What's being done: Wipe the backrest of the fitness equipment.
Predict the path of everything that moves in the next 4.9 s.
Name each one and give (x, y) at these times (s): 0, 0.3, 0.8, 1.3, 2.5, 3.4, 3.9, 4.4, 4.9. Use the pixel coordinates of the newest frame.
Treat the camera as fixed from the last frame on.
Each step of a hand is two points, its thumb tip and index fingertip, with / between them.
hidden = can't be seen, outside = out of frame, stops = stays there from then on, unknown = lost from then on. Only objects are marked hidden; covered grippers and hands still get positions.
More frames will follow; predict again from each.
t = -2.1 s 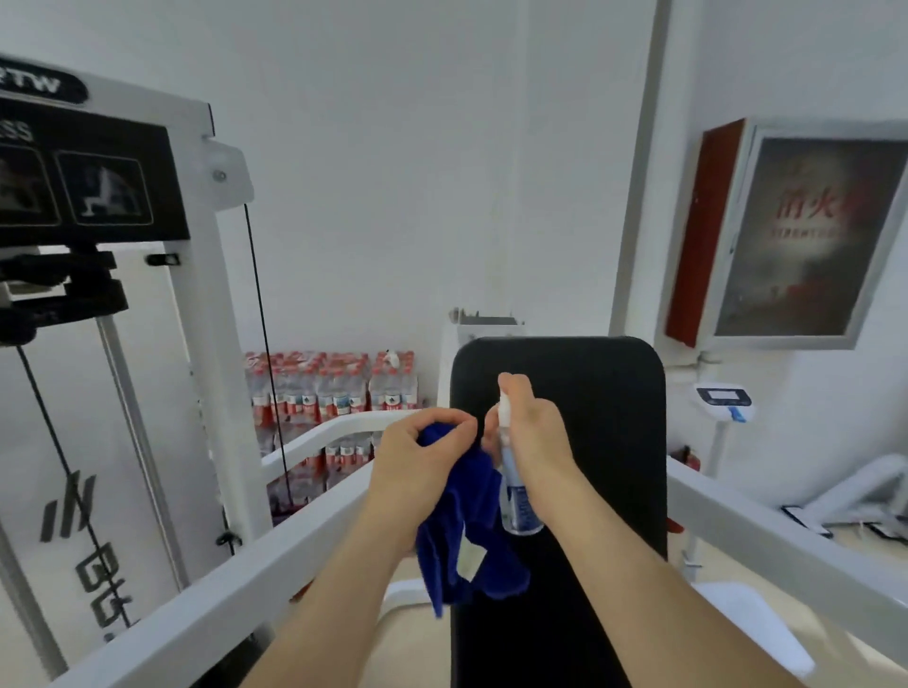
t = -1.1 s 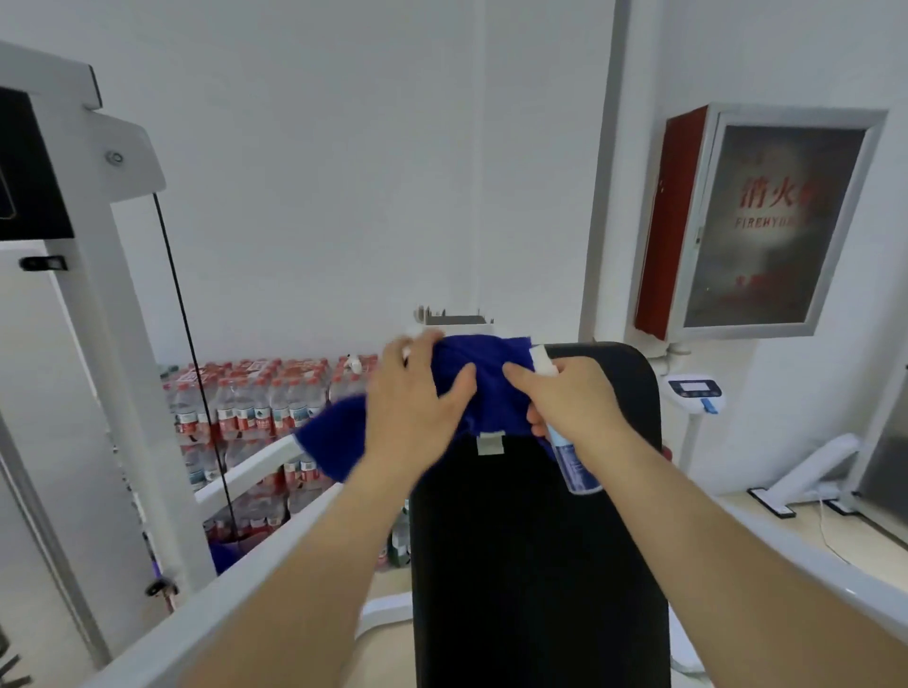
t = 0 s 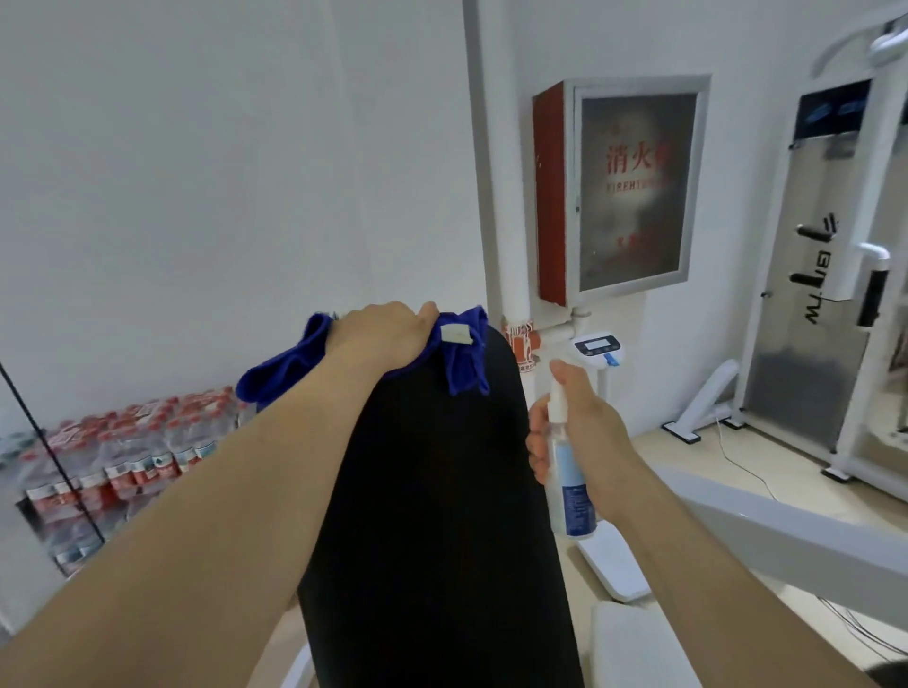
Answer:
blue towel: (383, 355) (419, 364) (447, 404) (433, 399) (345, 559) (337, 442) (396, 587) (449, 603) (454, 395)
small spray bottle with blue label: (567, 465) (597, 497) (583, 517) (563, 499) (436, 588) (485, 630) (507, 668) (574, 649) (623, 648)
left hand: (427, 302)/(399, 340) (513, 324)/(489, 332) (476, 378)/(486, 345) (500, 419)/(528, 380) (380, 623)/(380, 599) (349, 474)/(344, 420) (398, 631)/(415, 571) (464, 657)/(505, 594) (484, 421)/(495, 364)
right hand: (542, 369)/(537, 425) (571, 398)/(568, 451) (553, 421)/(555, 473) (540, 397)/(524, 457) (387, 483)/(393, 551) (437, 519)/(442, 585) (451, 549)/(461, 625) (517, 524)/(526, 591) (582, 523)/(580, 581)

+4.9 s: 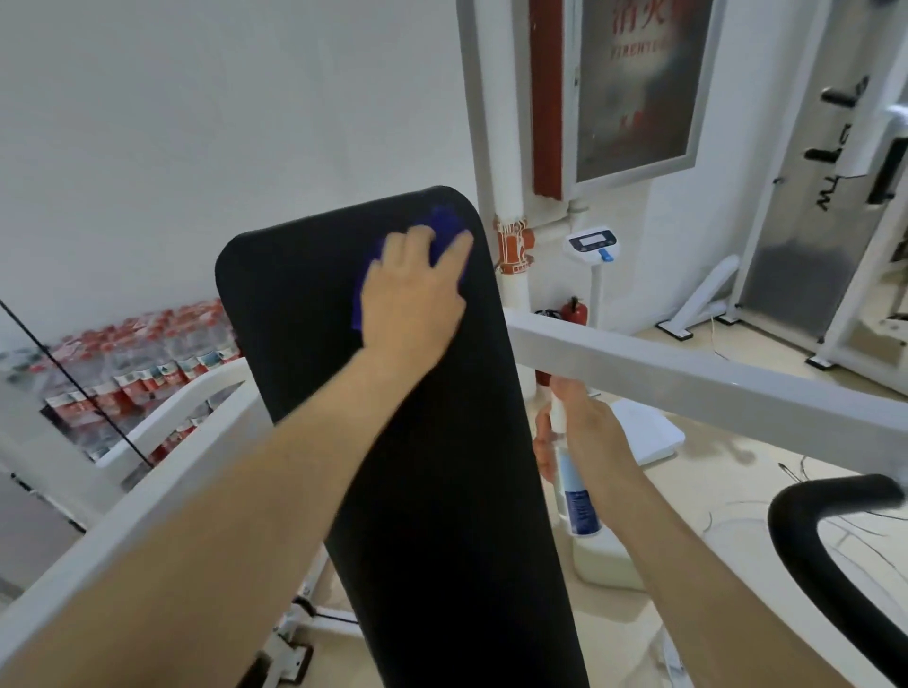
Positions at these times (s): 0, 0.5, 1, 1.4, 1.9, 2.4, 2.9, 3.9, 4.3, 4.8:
blue towel: (418, 262) (471, 362) (468, 452) (506, 523) (379, 400) (335, 362) (415, 530) (518, 500) (473, 408) (516, 663)
small spray bottle with blue label: (573, 475) (588, 503) (587, 541) (590, 562) (477, 510) (473, 558) (509, 602) (578, 566) (596, 615) (635, 682)
left hand: (450, 288)/(459, 228) (470, 403)/(500, 356) (457, 476)/(490, 457) (523, 549)/(542, 533) (387, 431)/(402, 408) (341, 396)/(359, 358) (398, 549)/(430, 545) (504, 537)/(548, 516) (462, 449)/(497, 414) (516, 685)/(553, 668)
right hand: (543, 377)/(539, 425) (564, 415)/(563, 463) (556, 452)/(555, 498) (567, 471)/(561, 523) (447, 429)/(445, 478) (443, 475)/(446, 534) (485, 511)/(482, 570) (559, 478)/(551, 525) (568, 519)/(564, 571) (588, 592)/(597, 644)

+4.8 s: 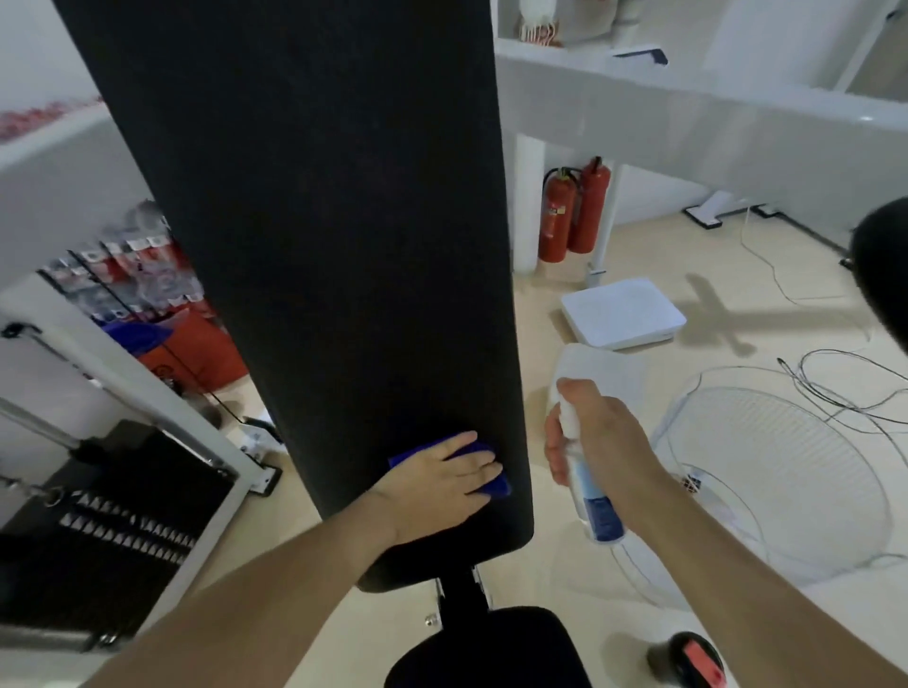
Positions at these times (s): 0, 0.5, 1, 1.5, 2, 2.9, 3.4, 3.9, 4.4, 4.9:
blue towel: (454, 468) (504, 435) (403, 329) (427, 452) (527, 457) (346, 449) (367, 375) (389, 389) (508, 483) (499, 489)
small spray bottle with blue label: (589, 479) (597, 510) (561, 518) (537, 541) (563, 534) (437, 506) (492, 535) (528, 549) (588, 584) (560, 620)
left hand: (451, 488)/(496, 477) (514, 467)/(552, 451) (400, 360)/(419, 318) (416, 479)/(449, 459) (514, 478)/(555, 468) (358, 468)/(372, 441) (386, 399)/(389, 357) (397, 417)/(393, 374) (501, 502)/(520, 479) (506, 507)/(522, 487)
right hand: (550, 385)/(549, 438) (570, 429)/(565, 480) (535, 448)/(541, 491) (518, 474)/(519, 521) (557, 462)/(539, 499) (396, 447)/(398, 486) (463, 469)/(466, 521) (509, 482)/(504, 528) (573, 517)/(570, 560) (552, 554)/(548, 597)

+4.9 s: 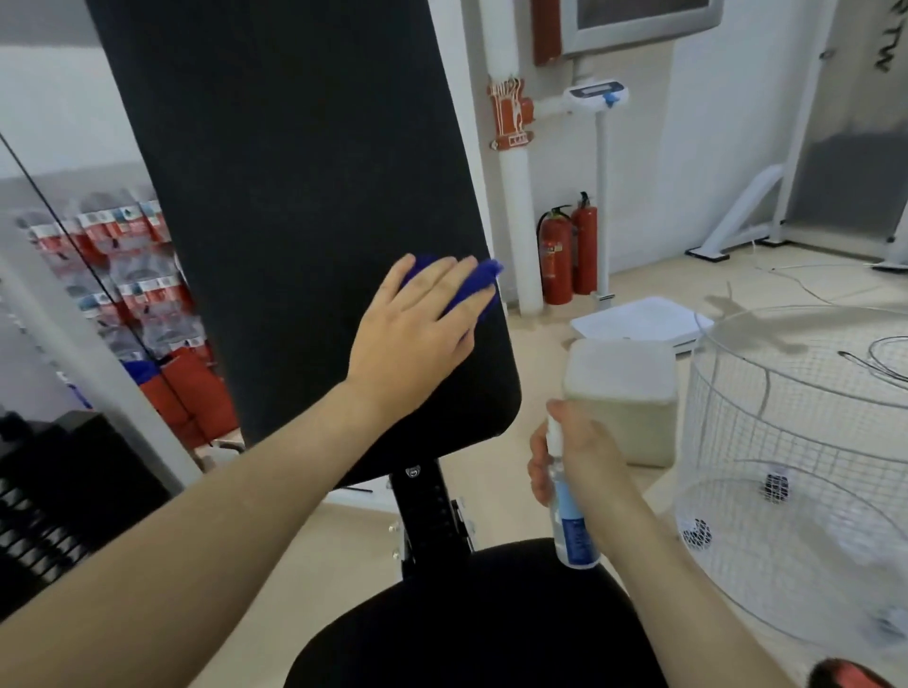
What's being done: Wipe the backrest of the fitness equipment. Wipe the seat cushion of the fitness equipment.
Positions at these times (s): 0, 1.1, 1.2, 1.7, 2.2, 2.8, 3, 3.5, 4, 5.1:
blue towel: (447, 287) (284, 504) (293, 537) (239, 332) (305, 423) (432, 436) (421, 408) (385, 461) (279, 529) (337, 651)
small spray bottle with blue label: (567, 499) (462, 546) (444, 550) (420, 592) (439, 572) (533, 507) (527, 511) (542, 503) (471, 550) (673, 606)
left hand: (461, 318)/(479, 284) (298, 472)/(264, 455) (289, 495)/(292, 491) (264, 342)/(239, 284) (288, 402)/(299, 341) (504, 443)/(498, 451) (457, 402)/(481, 385) (410, 488)/(445, 485) (264, 503)/(293, 456) (342, 629)/(359, 569)
right hand: (543, 402)/(540, 457) (405, 445)/(418, 515) (370, 444)/(387, 519) (354, 496)/(379, 570) (390, 465)/(403, 545) (563, 409)/(526, 453) (542, 410)/(507, 461) (556, 403)/(515, 463) (395, 475)/(426, 536) (549, 542)/(615, 606)

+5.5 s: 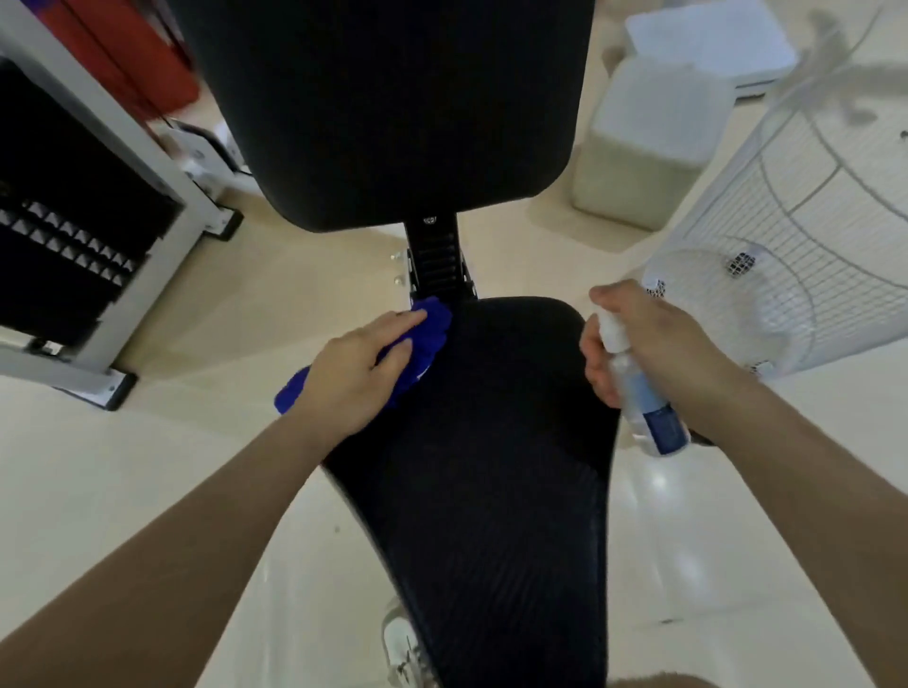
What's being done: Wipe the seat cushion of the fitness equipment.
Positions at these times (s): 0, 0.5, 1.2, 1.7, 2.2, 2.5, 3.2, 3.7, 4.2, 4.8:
blue towel: (380, 357) (481, 372) (395, 422) (465, 536) (451, 455) (391, 444) (406, 464) (429, 352) (473, 476) (388, 532)
small spray bottle with blue label: (640, 386) (689, 439) (684, 573) (698, 590) (743, 581) (681, 558) (540, 506) (654, 408) (705, 511) (658, 623)
left hand: (404, 340)/(420, 304) (567, 374)/(591, 334) (448, 420)/(448, 368) (552, 604)/(580, 528) (538, 451)/(551, 397) (402, 456)/(401, 406) (440, 486)/(441, 430) (515, 316)/(517, 284) (615, 502)/(642, 459) (343, 565)/(395, 494)
right hand: (580, 295)/(595, 363) (636, 332)/(643, 406) (619, 444)/(635, 541) (632, 448)/(636, 550) (655, 444)/(689, 537) (563, 676)/outside (424, 418)/(484, 493) (575, 318)/(600, 379) (620, 413)/(644, 478) (564, 506)/(617, 607)

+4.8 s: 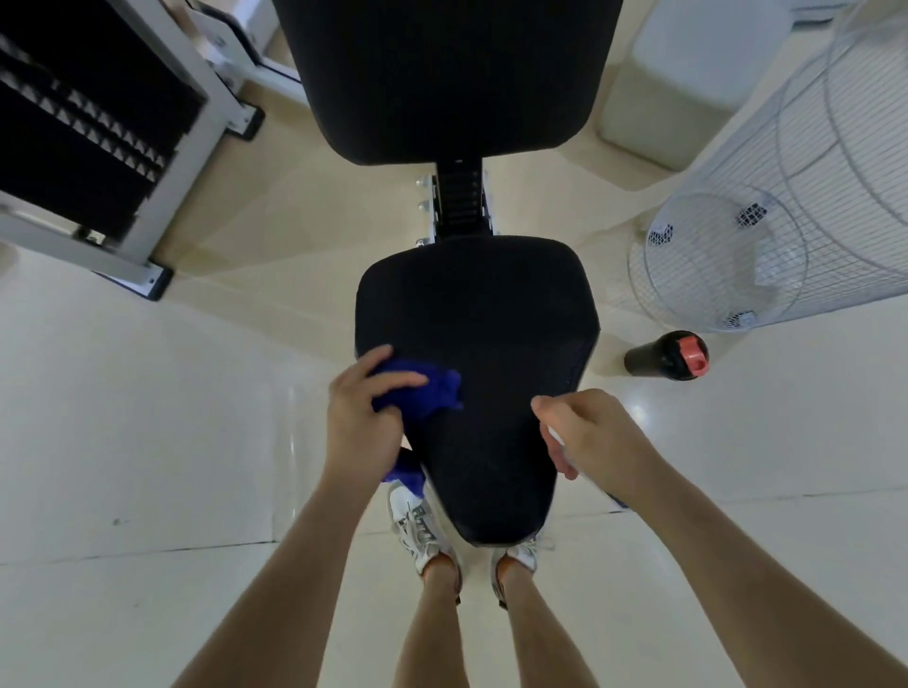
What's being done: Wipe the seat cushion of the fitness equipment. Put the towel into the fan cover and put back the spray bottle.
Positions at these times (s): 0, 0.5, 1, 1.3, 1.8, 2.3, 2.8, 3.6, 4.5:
blue towel: (411, 404) (393, 335) (489, 349) (484, 342) (470, 273) (472, 378) (684, 651) hidden hidden
small spray bottle with blue label: (585, 465) (539, 391) (650, 377) (658, 387) (570, 278) (565, 377) (871, 651) hidden hidden
left hand: (378, 423)/(419, 379) (380, 307)/(376, 284) (592, 357)/(605, 326) (567, 361)/(590, 323) (473, 270)/(485, 236) (468, 398)/(466, 351) (640, 623)/outside unknown
right hand: (538, 394)/(562, 457) (489, 308)/(505, 374) (582, 326)/(597, 325) (591, 373)/(591, 338) (531, 276)/(546, 287) (525, 382)/(559, 393) (756, 604)/(753, 590) unknown

